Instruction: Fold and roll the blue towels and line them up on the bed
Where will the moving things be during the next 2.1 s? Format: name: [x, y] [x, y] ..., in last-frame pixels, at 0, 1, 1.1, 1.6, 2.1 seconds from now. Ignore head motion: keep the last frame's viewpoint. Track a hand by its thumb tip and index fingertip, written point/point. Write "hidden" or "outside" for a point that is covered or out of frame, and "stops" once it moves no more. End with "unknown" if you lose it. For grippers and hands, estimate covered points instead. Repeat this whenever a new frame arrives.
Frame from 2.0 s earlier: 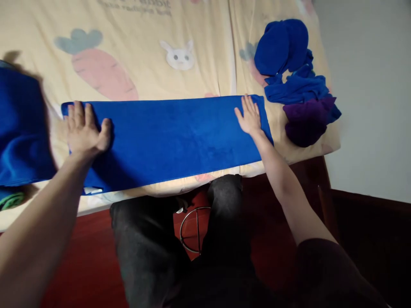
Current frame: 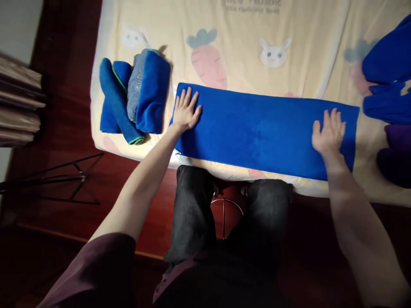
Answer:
left hand: [201, 106]/[196, 93] [197, 203]/[186, 187] [198, 204]/[187, 188] [204, 201]/[193, 183] [204, 201]/[193, 183]
right hand: [318, 121]/[327, 110] [287, 203]/[285, 189] [271, 207]/[265, 198] [239, 197]/[244, 184] [241, 185]/[251, 167]

